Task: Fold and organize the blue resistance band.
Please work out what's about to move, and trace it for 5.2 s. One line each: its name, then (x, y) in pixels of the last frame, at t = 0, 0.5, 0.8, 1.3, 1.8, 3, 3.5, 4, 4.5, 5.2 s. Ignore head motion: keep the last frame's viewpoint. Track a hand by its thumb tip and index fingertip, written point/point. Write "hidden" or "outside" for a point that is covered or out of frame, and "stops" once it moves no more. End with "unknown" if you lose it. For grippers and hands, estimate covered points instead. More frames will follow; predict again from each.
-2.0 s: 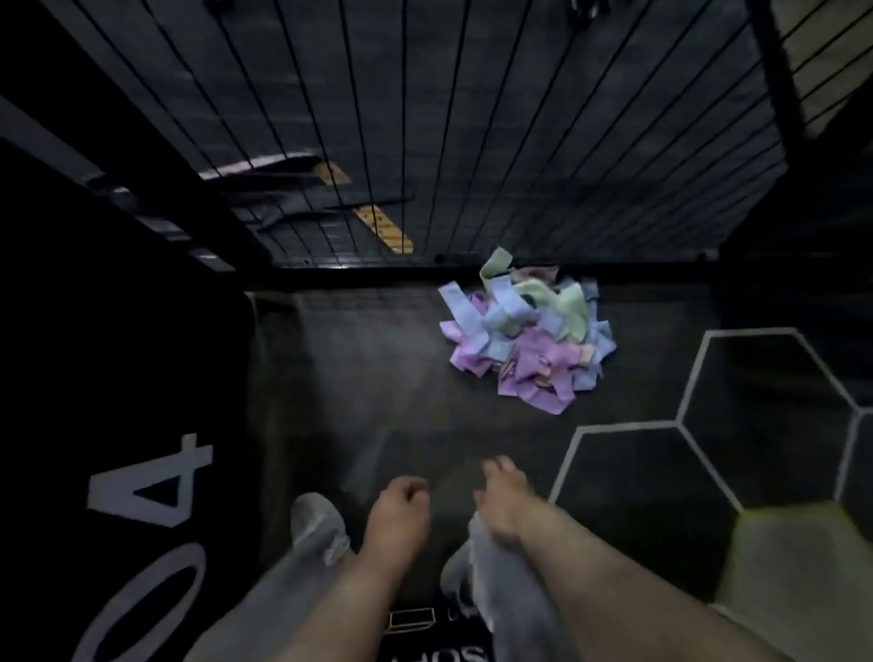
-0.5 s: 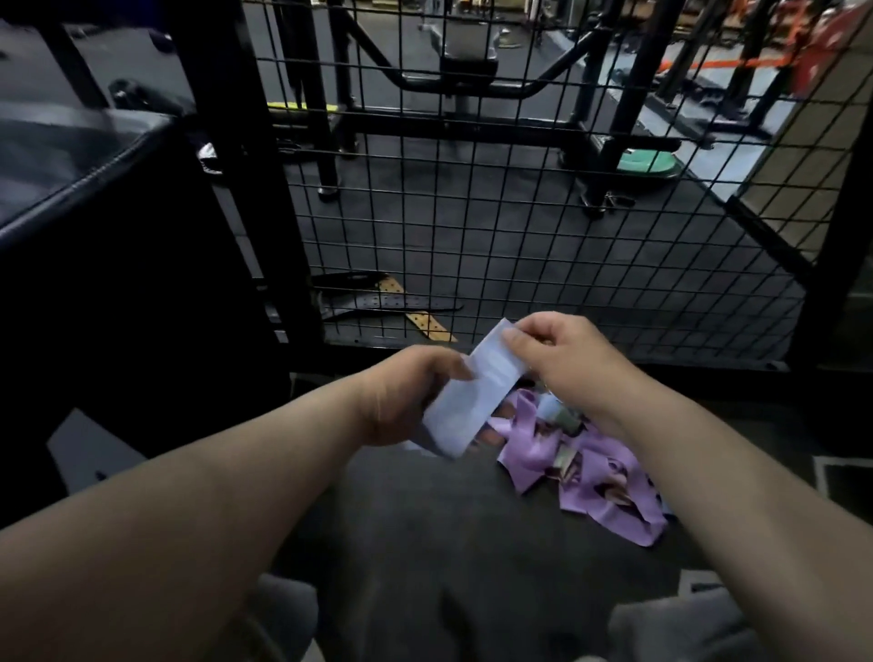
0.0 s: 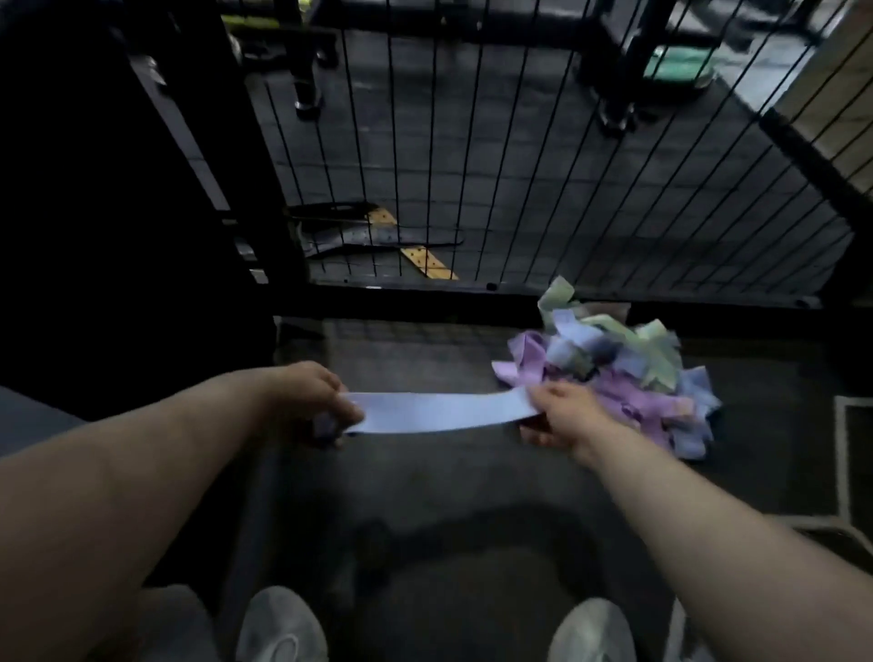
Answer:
blue resistance band: (434, 412) (424, 482) (424, 480) (424, 480) (424, 480) (424, 480) (424, 480) (424, 480) (424, 480) hidden
blue resistance band: (578, 340) (578, 340) (573, 341) (524, 343) (459, 360) (430, 383) (424, 388) (409, 438) (416, 424) (422, 476)
left hand: (362, 423)/(350, 419) (362, 476)/(359, 477) (356, 457)/(341, 449) (437, 375)/(433, 359) (377, 310)/(389, 315) (400, 334)/(439, 325) (415, 395)/(413, 399) (396, 399)/(412, 406) (366, 381)/(369, 383) (355, 463)/(352, 458)
right hand: (529, 388)/(521, 397) (528, 433)/(532, 437) (585, 350)/(613, 335) (517, 329)/(516, 311) (506, 413)/(513, 403) (471, 345)/(460, 337) (511, 319)/(493, 326) (409, 454)/(417, 465) (473, 455)/(470, 460) (496, 483)/(499, 476)

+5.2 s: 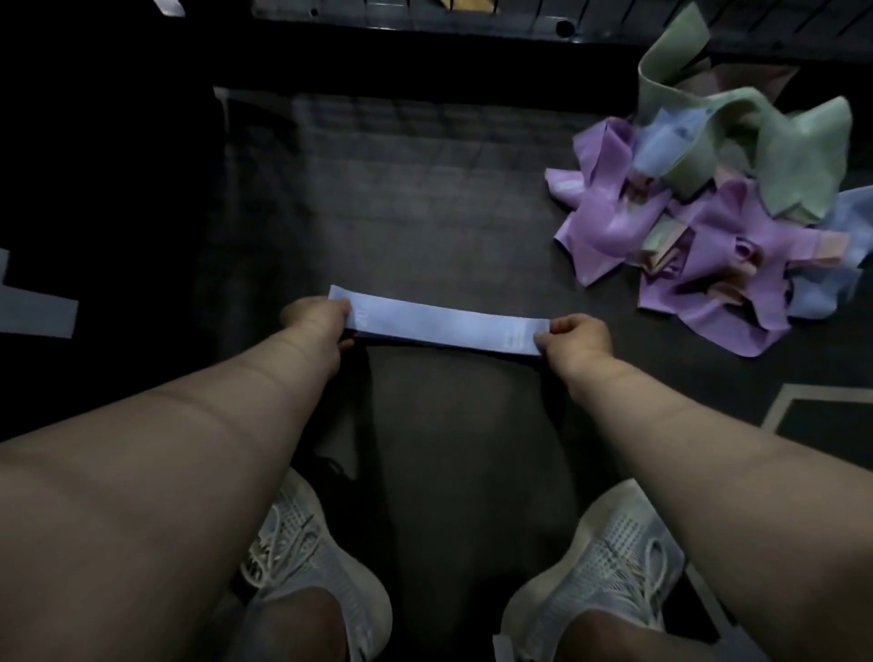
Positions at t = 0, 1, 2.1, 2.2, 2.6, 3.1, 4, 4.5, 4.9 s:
blue resistance band: (667, 141) (667, 141) (670, 124) (682, 109) (742, 67) outside outside outside outside
left hand: (347, 304)/(344, 297) (350, 320)/(348, 322) (377, 281)/(349, 263) (392, 268)/(366, 248) (542, 117)/(530, 82) outside outside outside outside
right hand: (537, 334)/(543, 326) (520, 351)/(537, 325) (671, 155)/(682, 142) (697, 131)/(700, 124) outside unknown

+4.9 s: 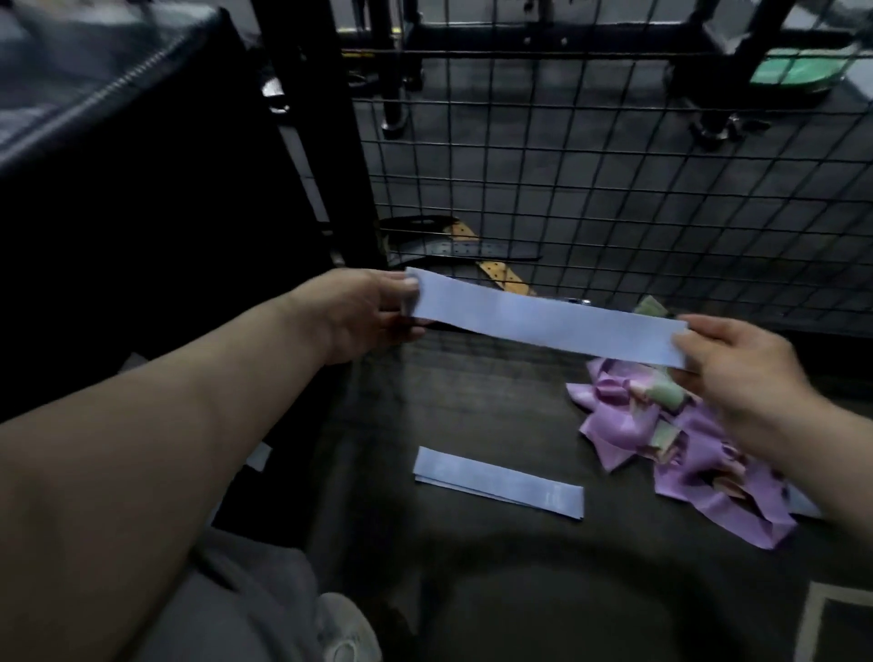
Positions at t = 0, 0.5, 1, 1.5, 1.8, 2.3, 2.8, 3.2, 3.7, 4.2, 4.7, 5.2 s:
blue resistance band: (543, 321) (490, 348) (571, 340) (547, 365) (513, 444) (503, 481) (505, 478) (500, 476) (495, 477) (499, 466) (475, 387) (478, 421)
left hand: (420, 290)/(428, 285) (520, 312)/(524, 308) (528, 351)/(557, 325) (541, 384)/(544, 385) (444, 445)/(443, 445) (439, 449)/(440, 451) (436, 456)/(432, 451) (442, 475)/(445, 449) (416, 463)/(414, 458) (424, 463)/(424, 458) (409, 383)/(406, 382) (410, 418)/(411, 417)
right hand: (677, 329)/(676, 315) (507, 397)/(516, 329) (566, 324)/(565, 325) (616, 295)/(609, 304) (594, 410)/(590, 421) (575, 498)/(578, 500) (555, 505)/(578, 481) (556, 510)/(558, 473) (568, 504)/(577, 505) (569, 488)/(575, 488) (536, 403)/(539, 403) (541, 442)/(543, 447)

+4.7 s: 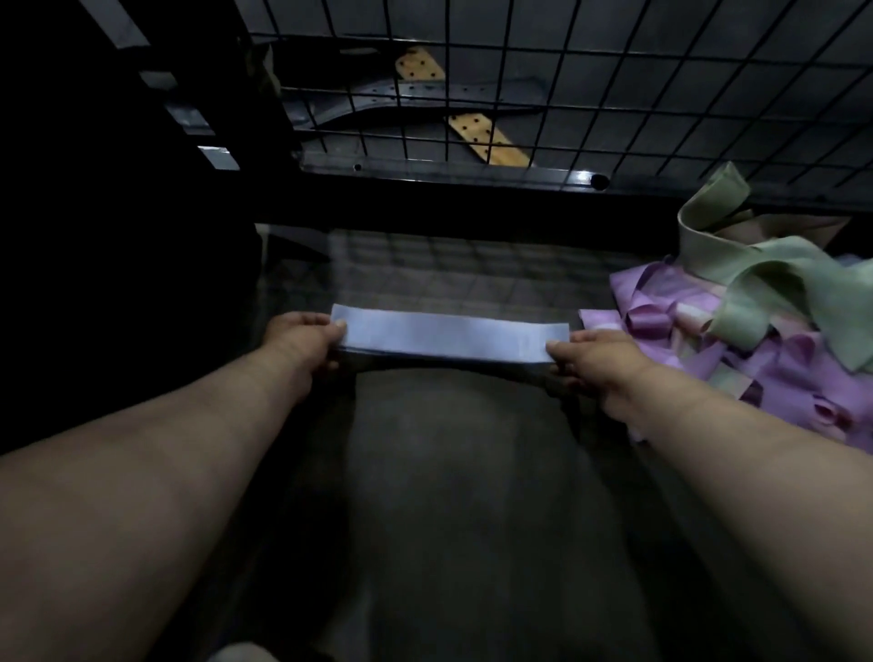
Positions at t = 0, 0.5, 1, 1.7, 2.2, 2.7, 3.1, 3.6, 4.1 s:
blue resistance band: (450, 337) (449, 390) (436, 406) (468, 410) stops
left hand: (347, 324)/(340, 324) (355, 374)/(356, 372) (344, 404)/(332, 405) (715, 390)/(712, 337) (834, 395)/(844, 353) outside outside outside outside
right hand: (547, 348)/(552, 350) (551, 402)/(554, 410) (562, 412)/(584, 397) (775, 411)/(793, 339) outside outside outside outside outside

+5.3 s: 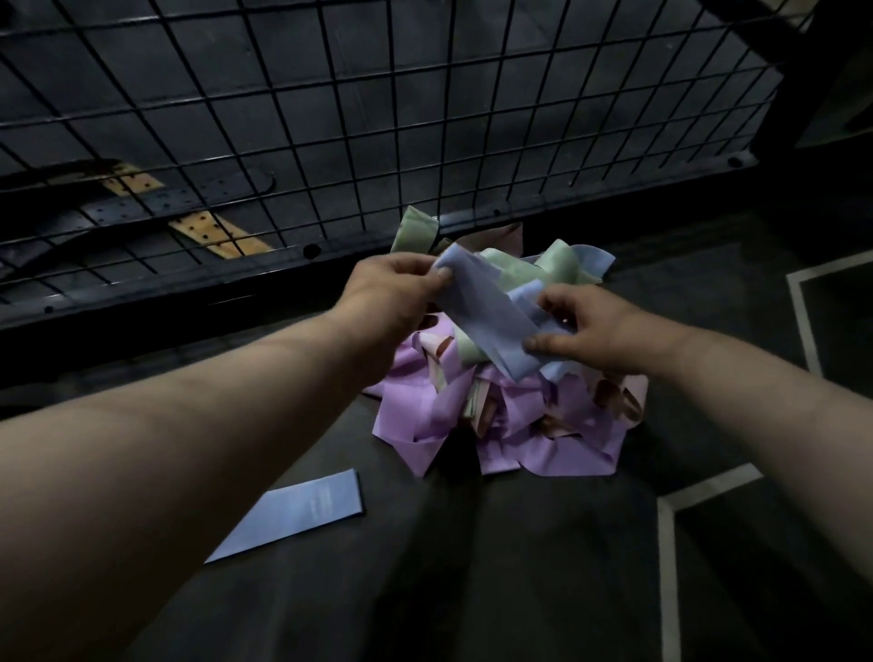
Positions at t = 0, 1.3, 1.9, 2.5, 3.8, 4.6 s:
blue resistance band: (486, 311) (267, 304) hidden hidden outside outside
left hand: (448, 274)/(456, 272) (192, 299)/(198, 305) unknown
right hand: (521, 346)/(527, 321) (358, 289)/(369, 282) unknown

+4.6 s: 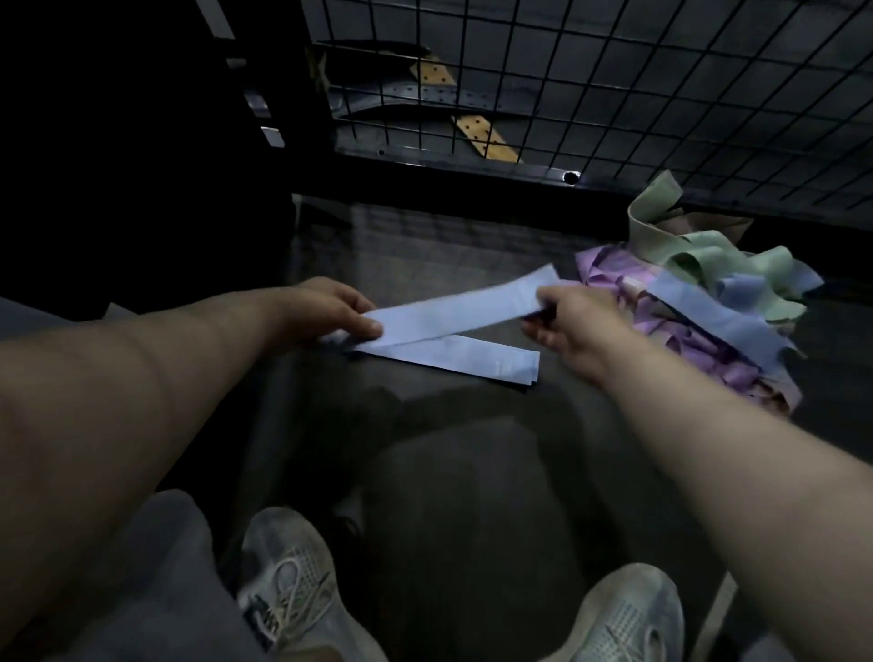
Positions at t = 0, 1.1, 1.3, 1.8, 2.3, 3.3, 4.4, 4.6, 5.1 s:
blue resistance band: (450, 314) (455, 352) (451, 352) (454, 352) (453, 360) hidden (447, 356) stops
blue resistance band: (716, 318) (716, 318) (716, 318) (716, 318) (716, 318) (702, 314) (739, 244) (691, 216) (591, 207)
blue resistance band: (742, 291) (742, 291) (742, 291) (742, 291) (742, 291) (735, 296) (782, 353) (759, 357) (759, 357)
left hand: (382, 340)/(374, 332) (388, 346)/(397, 315) (359, 326)/(345, 312) (365, 328)/(359, 329) (391, 328)/(368, 324) (736, 321)/(721, 301) (746, 232)/(724, 233) (707, 258)/(682, 249) (490, 290)/(465, 284)
right hand: (536, 299)/(535, 293) (511, 377)/(515, 339) (537, 359)/(550, 361) (543, 358)/(544, 365) (541, 343)/(556, 346) (749, 340)/(758, 316) (834, 253)/(840, 252) outside/(864, 160) outside

